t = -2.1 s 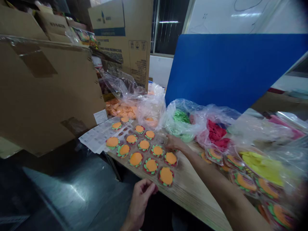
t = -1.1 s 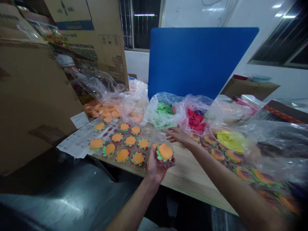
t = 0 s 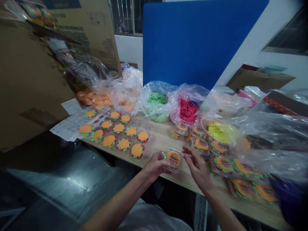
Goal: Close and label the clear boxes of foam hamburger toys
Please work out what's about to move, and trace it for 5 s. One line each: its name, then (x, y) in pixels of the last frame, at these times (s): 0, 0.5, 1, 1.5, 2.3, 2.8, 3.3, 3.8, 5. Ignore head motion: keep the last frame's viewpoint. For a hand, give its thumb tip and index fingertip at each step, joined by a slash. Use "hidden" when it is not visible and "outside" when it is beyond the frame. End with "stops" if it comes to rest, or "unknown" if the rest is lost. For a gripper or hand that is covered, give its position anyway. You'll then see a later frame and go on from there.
clear box with foam hamburger toy: (173, 159) (177, 168) (177, 181) (177, 176) (176, 178) (175, 190) (174, 189) (175, 192) (172, 201)
left hand: (173, 165)/(175, 156) (179, 170)/(180, 165) (179, 184)/(181, 178) (179, 177)/(178, 167) (180, 183)/(177, 171) (180, 196)/(179, 188) (181, 197)/(180, 186) (180, 201)/(180, 190) (174, 205)/(173, 197)
right hand: (184, 156)/(181, 150) (185, 162)/(186, 167) (178, 166)/(180, 170) (185, 165)/(186, 170) (184, 166)/(185, 172) (178, 175)/(181, 181) (179, 174)/(180, 180) (179, 180)/(183, 187) (172, 183)/(177, 189)

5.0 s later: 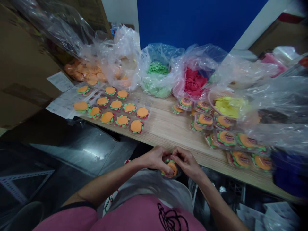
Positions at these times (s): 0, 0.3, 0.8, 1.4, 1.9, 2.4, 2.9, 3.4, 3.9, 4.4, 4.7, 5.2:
clear box with foam hamburger toy: (170, 169) (169, 160) (171, 164) (173, 139) (170, 143) (177, 150) (197, 149) (202, 153) (198, 151) (191, 144) (180, 141) (166, 131)
left hand: (171, 172)/(171, 166) (171, 163)/(171, 158) (174, 165)/(173, 160) (173, 139)/(173, 135) (171, 142)/(172, 138) (179, 150)/(180, 143) (201, 148)/(195, 144) (204, 149)/(197, 147) (201, 146)/(196, 143) (194, 139)/(191, 137) (181, 135)/(180, 134) (166, 128)/(165, 128)
right hand: (170, 155)/(175, 160) (180, 152)/(179, 159) (178, 151)/(178, 157) (168, 152)/(169, 155) (180, 149)/(179, 155) (190, 149)/(189, 155) (253, 173)/(242, 168) outside outside (234, 171)/(232, 171) (184, 151)/(185, 157) (179, 145)/(178, 147)

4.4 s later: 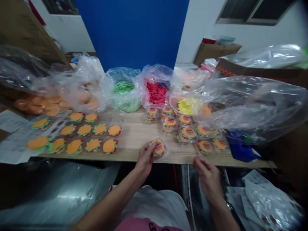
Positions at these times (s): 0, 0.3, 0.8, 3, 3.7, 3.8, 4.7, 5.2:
clear box with foam hamburger toy: (158, 148) (150, 149) (138, 143) (148, 129) stops
clear box with foam hamburger toy: (110, 146) (110, 146) (110, 146) (110, 146) (129, 153) (129, 154) (127, 152) (136, 157)
left hand: (158, 143)/(158, 142) (147, 143)/(148, 142) (134, 141)/(136, 140) (111, 155)/(115, 157) (115, 148)/(128, 147) (117, 150)/(130, 149) (123, 155)/(126, 148) (131, 160)/(131, 149)
right hand: (198, 160)/(197, 161) (154, 156)/(156, 163) (150, 152)/(150, 155) (126, 118)/(127, 121) (135, 133)/(137, 135) (138, 129)/(137, 131) (139, 152)/(129, 149) (140, 149)/(142, 153)

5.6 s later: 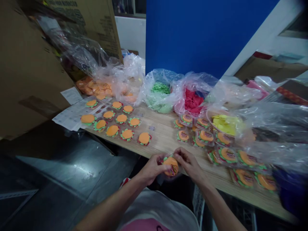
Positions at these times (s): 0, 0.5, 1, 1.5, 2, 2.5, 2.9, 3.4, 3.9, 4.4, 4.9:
clear box with foam hamburger toy: (170, 167) (169, 170) (169, 173) (168, 173) (167, 174) (171, 183) (171, 170) (172, 181) (169, 171) (166, 205) (167, 219)
left hand: (172, 169)/(174, 160) (173, 171)/(174, 163) (174, 172)/(173, 164) (173, 176)/(174, 163) (173, 179)/(174, 168) (175, 190)/(177, 177) (175, 177)/(175, 162) (176, 191)/(177, 185) (165, 157)/(169, 166) (169, 194)/(168, 190) (169, 203)/(164, 209)
right hand: (176, 154)/(176, 158) (175, 157)/(176, 162) (176, 158)/(176, 165) (176, 159)/(176, 165) (173, 161)/(175, 168) (166, 169)/(166, 173) (179, 159)/(180, 164) (166, 168)/(168, 173) (176, 181)/(169, 164) (170, 203)/(165, 195) (173, 205)/(174, 212)

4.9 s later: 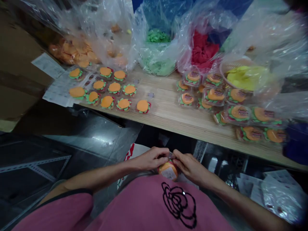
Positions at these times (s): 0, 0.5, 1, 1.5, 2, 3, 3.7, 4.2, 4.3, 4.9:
clear box with foam hamburger toy: (168, 170) (169, 162) (167, 164) (166, 158) (166, 163) (166, 166) (167, 165) (166, 166) (167, 167) (165, 164)
left hand: (170, 159)/(165, 164) (163, 154)/(161, 156) (159, 154)/(158, 160) (159, 155)/(158, 156) (159, 159)/(158, 161) (159, 159)/(158, 164) (159, 158)/(159, 163) (161, 158)/(155, 165) (161, 159)/(155, 166) (160, 155)/(156, 160)
right hand: (174, 160)/(175, 165) (177, 154)/(177, 158) (177, 157)/(176, 160) (174, 161)/(177, 159) (173, 165)/(178, 166) (176, 161)/(176, 165) (176, 165)/(176, 165) (176, 166)/(176, 167) (177, 165)/(179, 169) (175, 160)/(172, 161)

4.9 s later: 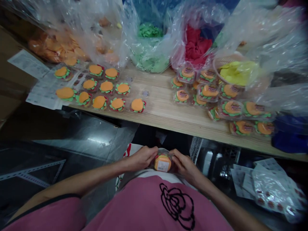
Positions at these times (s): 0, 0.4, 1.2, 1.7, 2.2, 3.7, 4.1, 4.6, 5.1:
clear box with foam hamburger toy: (163, 162) (163, 162) (162, 160) (163, 140) (160, 116) hidden hidden hidden (152, 119)
left hand: (157, 154)/(154, 159) (157, 154)/(153, 160) (157, 151)/(153, 157) (167, 145)/(162, 126) (151, 110)/(165, 109) unknown
right hand: (173, 158)/(169, 159) (173, 159)/(173, 161) (171, 161)/(171, 162) (170, 146)/(170, 145) (160, 123)/(158, 110) (278, 111)/(267, 107) outside outside outside

